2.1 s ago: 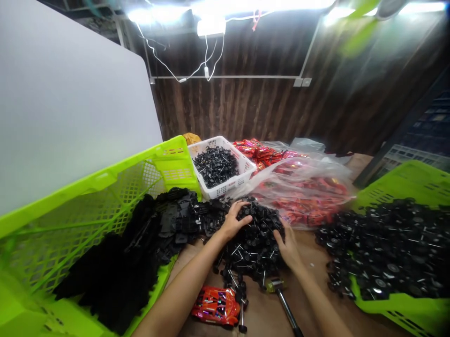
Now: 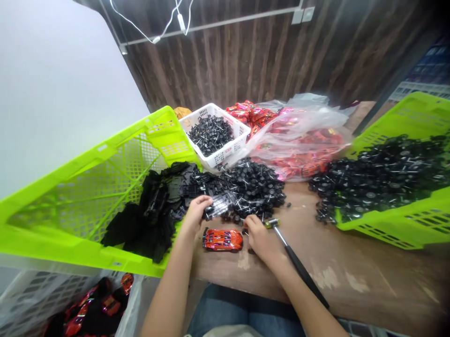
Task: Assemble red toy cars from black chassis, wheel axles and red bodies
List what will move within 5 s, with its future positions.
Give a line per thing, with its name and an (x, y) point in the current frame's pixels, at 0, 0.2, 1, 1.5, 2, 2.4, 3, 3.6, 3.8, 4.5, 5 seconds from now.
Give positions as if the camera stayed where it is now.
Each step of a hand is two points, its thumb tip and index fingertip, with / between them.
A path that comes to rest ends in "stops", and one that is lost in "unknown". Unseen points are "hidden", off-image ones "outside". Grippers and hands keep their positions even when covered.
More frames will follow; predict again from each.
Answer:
red toy car body: (223, 240) (223, 240) (223, 240) (223, 240) (217, 239) (263, 253) (255, 261) (257, 258) (256, 259) (261, 262) (265, 264)
black car chassis: (218, 206) (235, 237) (247, 243) (229, 249) (193, 239) (210, 230) stops
wheel axle: (247, 233) (250, 226) (259, 242) (240, 251) (203, 240) hidden hidden hidden hidden hidden hidden
left hand: (213, 200)/(213, 201) (230, 234)/(227, 226) (241, 235)/(240, 232) (223, 250)/(213, 234) (188, 240)/(178, 231) (207, 230)/(201, 221) (249, 259)/(244, 241) (255, 261)/(251, 254) (257, 257)/(252, 256) (260, 271)/(258, 256) (266, 266)/(262, 262)
right hand: (253, 228)/(241, 227) (256, 216)/(250, 213) (258, 255)/(260, 258) (242, 259)/(244, 241) (223, 245)/(222, 235) (268, 269)/(268, 253) (262, 273)/(261, 254) (267, 265)/(265, 256) (267, 265)/(264, 260) (271, 276)/(262, 264) (276, 250)/(276, 262)

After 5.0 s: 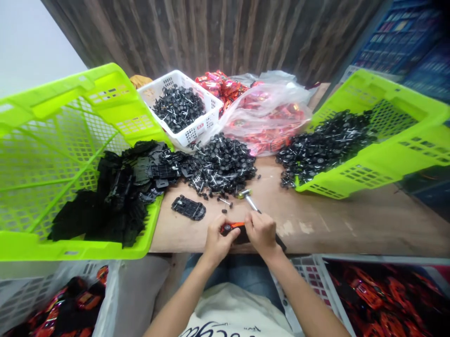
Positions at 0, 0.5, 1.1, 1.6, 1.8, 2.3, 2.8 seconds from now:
small hammer with black handle: (255, 208) (255, 208) (284, 252) (261, 208) stops
red toy car body: (236, 227) (243, 230) (242, 227) (255, 222) (257, 224) (242, 220) (262, 228)
left hand: (238, 230)/(234, 228) (239, 224)/(235, 219) (235, 220)/(233, 215) (250, 226)/(256, 208) (247, 226)/(259, 217) (233, 225)/(233, 215) (243, 232)/(246, 215)
right hand: (247, 216)/(247, 226) (259, 219)/(263, 220) (293, 285)/(283, 292) (262, 224)/(262, 208) (262, 226)/(256, 214) (265, 225)/(266, 207) (265, 230)/(263, 221)

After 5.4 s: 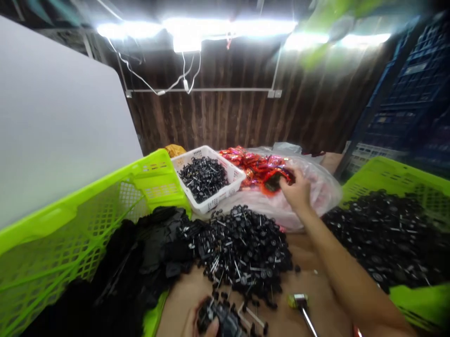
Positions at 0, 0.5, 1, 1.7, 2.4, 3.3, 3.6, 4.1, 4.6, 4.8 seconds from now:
small hammer with black handle: (308, 320) (308, 320) (308, 320) (308, 320) (308, 320) (308, 320) (308, 320) outside outside outside
red toy car body: (277, 181) outside outside outside outside outside outside outside outside outside
right hand: (280, 185)/(278, 175) outside outside outside outside outside outside outside outside outside

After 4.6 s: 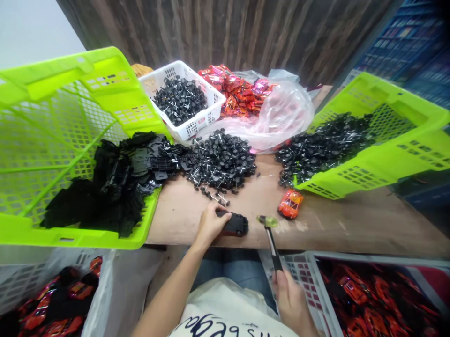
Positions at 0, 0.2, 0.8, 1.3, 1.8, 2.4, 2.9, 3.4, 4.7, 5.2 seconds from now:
small hammer with black handle: (274, 253) (269, 232) (250, 207) stops
red toy car body: (232, 226) (223, 210) (243, 215) (216, 220) (220, 223) (228, 222) (316, 214) stops
black car chassis: (233, 224) (228, 215) (244, 221) (215, 226) (219, 229) (229, 226) hidden hidden hidden hidden
black car chassis: hidden hidden hidden hidden hidden hidden (155, 155) (157, 163) (205, 196) (206, 199)
left hand: (228, 216)/(226, 213) (225, 212)/(221, 196) (233, 222)/(241, 209) (213, 227)/(214, 216) (208, 226)/(216, 217) (223, 225)/(232, 218) (167, 168)/(168, 154) (166, 166)/(168, 161) (204, 192)/(197, 192) unknown
right hand: (275, 276)/(269, 286) (272, 248)/(268, 255) (247, 218)/(243, 209) (226, 221)/(224, 225) (228, 227)/(222, 215) (227, 230)/(225, 226) (309, 223)/(313, 221) (226, 205)/(221, 207) (239, 133)/(235, 133) (217, 103)/(221, 101)

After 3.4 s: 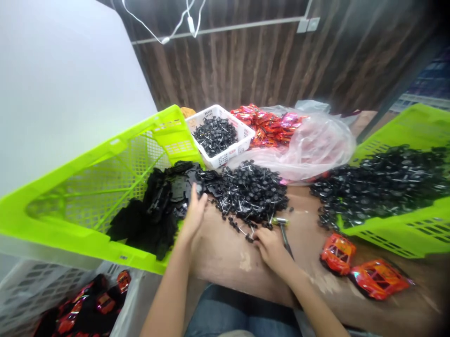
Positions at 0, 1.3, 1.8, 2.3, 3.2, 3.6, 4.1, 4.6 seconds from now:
red toy car body: hidden hidden hidden (280, 115) (261, 250) (258, 250) (246, 246) (245, 262)
black car chassis: (196, 190) (236, 226) (236, 229) (237, 232) (249, 244) (247, 247) (245, 253) (245, 253)
left hand: (204, 193)/(205, 188) (236, 221)/(227, 219) unknown
right hand: (257, 239)/(252, 241) (273, 164)/(268, 164) (249, 134)/(252, 132) (280, 117)/(282, 114) (257, 263)/(266, 238) (258, 262)/(263, 238) (252, 259)/(251, 242) (252, 256)/(250, 256)

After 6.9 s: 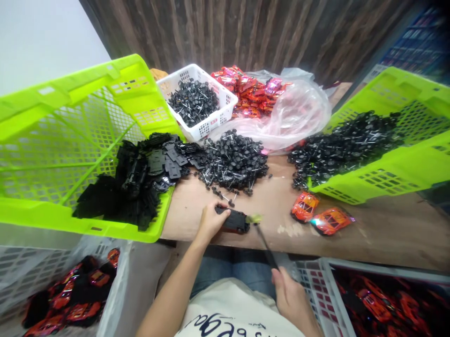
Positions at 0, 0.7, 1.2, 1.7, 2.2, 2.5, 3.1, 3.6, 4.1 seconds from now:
small hammer with black handle: (267, 248) (259, 212) stops
red toy car body: (233, 223) (249, 213) (287, 208) stops
black car chassis: (233, 220) (248, 218) hidden hidden hidden hidden hidden hidden hidden
black car chassis: hidden hidden hidden (173, 151) (170, 158) (213, 189) (217, 198) stops
wheel axle: hidden hidden (225, 200) (223, 198) (240, 202) (222, 185) hidden hidden hidden
left hand: (227, 212)/(226, 209) (240, 217)/(252, 206) (204, 201)/(208, 194) (186, 157)/(178, 144) (178, 158)/(173, 153) (203, 191)/(198, 189) (210, 199)/(210, 189) (209, 198)/(210, 191) (210, 199)/(214, 194)
right hand: (276, 275)/(271, 285) (252, 216)/(250, 205) (285, 218)/(286, 212) (231, 206)/(226, 204) (241, 204)/(238, 206) (228, 196)/(225, 199) (228, 207)/(222, 196) (264, 218)/(261, 213) (287, 218)/(285, 216)

